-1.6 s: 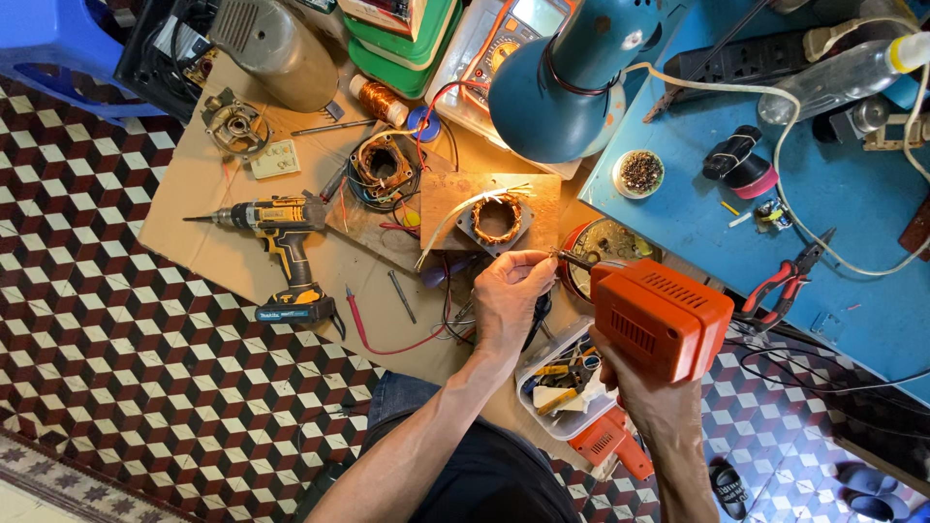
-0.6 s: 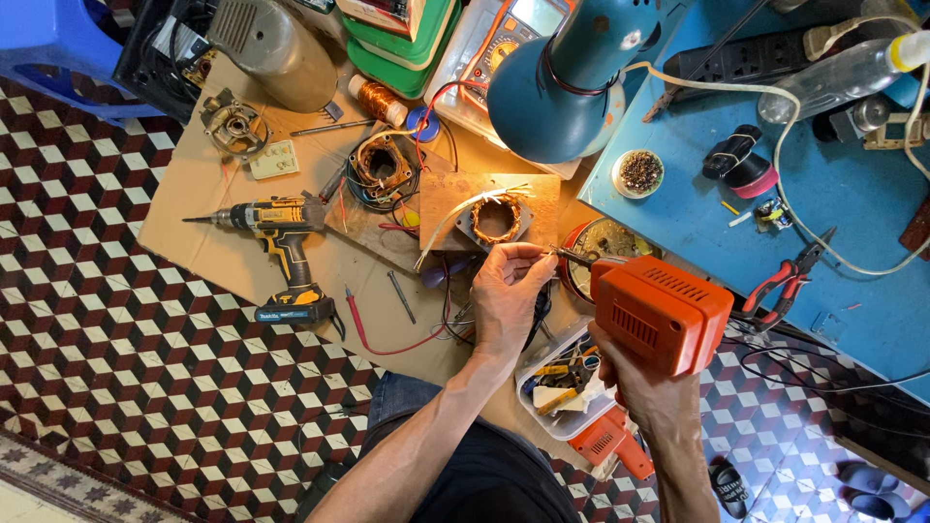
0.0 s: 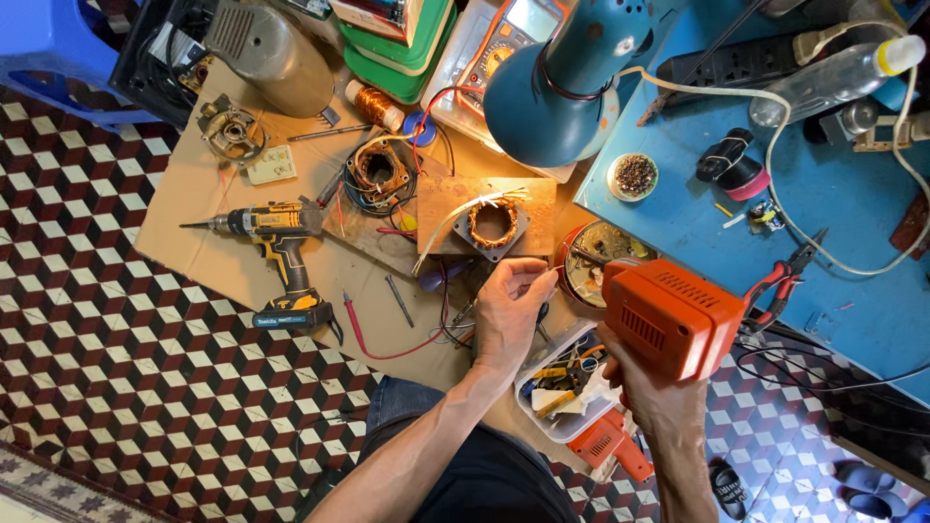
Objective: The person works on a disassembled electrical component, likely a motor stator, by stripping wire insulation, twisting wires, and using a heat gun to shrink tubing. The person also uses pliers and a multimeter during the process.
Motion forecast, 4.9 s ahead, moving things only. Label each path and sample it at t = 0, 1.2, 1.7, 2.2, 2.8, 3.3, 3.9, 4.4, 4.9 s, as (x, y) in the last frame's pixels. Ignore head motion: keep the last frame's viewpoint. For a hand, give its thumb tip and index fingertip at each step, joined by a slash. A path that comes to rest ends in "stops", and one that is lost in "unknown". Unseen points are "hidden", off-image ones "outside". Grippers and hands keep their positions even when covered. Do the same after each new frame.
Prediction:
orange soldering gun: (668, 318) (855, 309) (843, 313) stops
short thin wire piece: (558, 267) hidden hidden hidden (547, 235) (544, 241) stops
left hand: (553, 275)/(546, 270) (479, 337)/(476, 338) (467, 282)/(472, 284) (476, 249)/(478, 237) (536, 247)/(542, 226) (532, 240)/(532, 231) (531, 236)/(532, 231) (530, 237)/(529, 231) (526, 253)/(530, 225)
right hand: (604, 335)/(615, 340) (820, 334)/(869, 338) (655, 333)/(673, 316) (527, 252)/(550, 221) (548, 253)/(557, 239) (548, 252)/(557, 238) (549, 252)/(548, 250) (563, 246)/(557, 239) (547, 246)/(546, 246)

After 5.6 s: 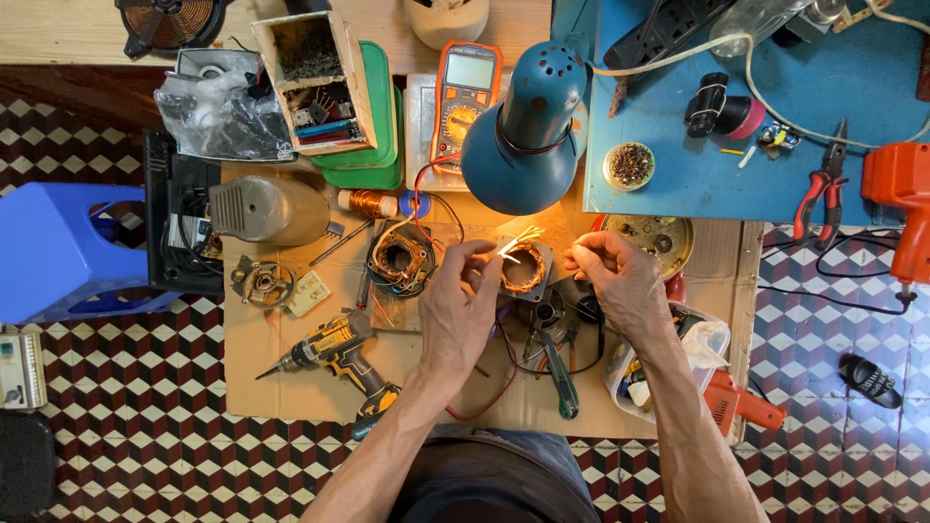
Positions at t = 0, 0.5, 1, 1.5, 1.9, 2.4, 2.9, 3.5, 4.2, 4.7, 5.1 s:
short thin wire piece: (571, 247) (576, 236) (578, 225) (579, 221) (578, 218) (537, 228) (534, 234) hidden hidden hidden (581, 269)
left hand: (498, 265)/(488, 253) (506, 236)/(503, 224) (535, 258)/(509, 224) (521, 241)/(508, 227) (523, 238)/(514, 227) (518, 236)/(512, 227) (516, 233)/(510, 227) (527, 265)/(519, 236) (537, 252)/(533, 241) stops
right hand: (580, 247)/(574, 248) (589, 238)/(572, 241) (596, 235)/(574, 242) (588, 234)/(568, 239) (593, 231)/(569, 237) (555, 235)/(551, 229) (543, 241)/(546, 236) (548, 252)/(553, 248) (599, 250)/(591, 235) (597, 257)/(582, 252) (587, 273)/(583, 267)

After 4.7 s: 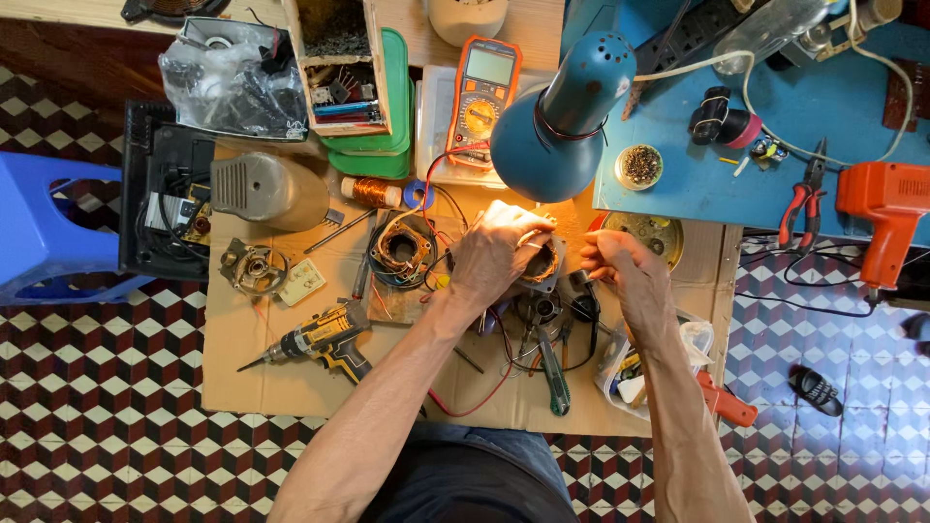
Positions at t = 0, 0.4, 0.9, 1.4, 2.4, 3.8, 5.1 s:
square motor stator with copper windings and pale leads: (538, 261) (540, 262) (542, 263) (540, 268) (546, 265) (554, 269) (555, 270)
short thin wire piece: hidden (585, 254) (566, 245) (554, 244) (570, 243) stops
left hand: (547, 238)/(546, 228) (549, 234)/(546, 225) (551, 236)/(547, 224) (550, 237)/(547, 226) (552, 238)/(552, 217) (555, 257)/(550, 251) (555, 259)/(547, 256)
right hand: (603, 242)/(587, 239) (592, 258)/(587, 253) (582, 257)/(577, 244) (563, 249)/(566, 245) (589, 247)/(583, 241) (579, 251)/(578, 244) (579, 248)/(579, 241)

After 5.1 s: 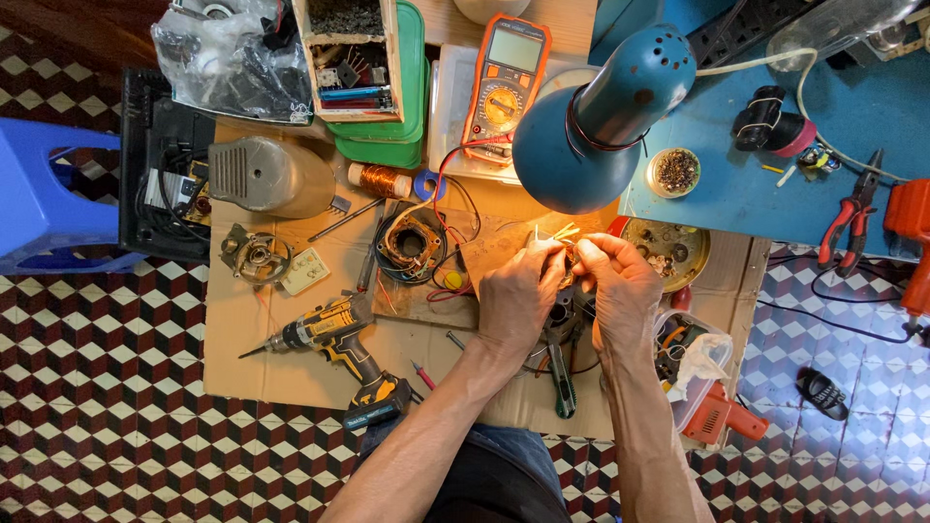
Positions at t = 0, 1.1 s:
left hand: (560, 258)/(552, 253) (566, 245)/(560, 235)

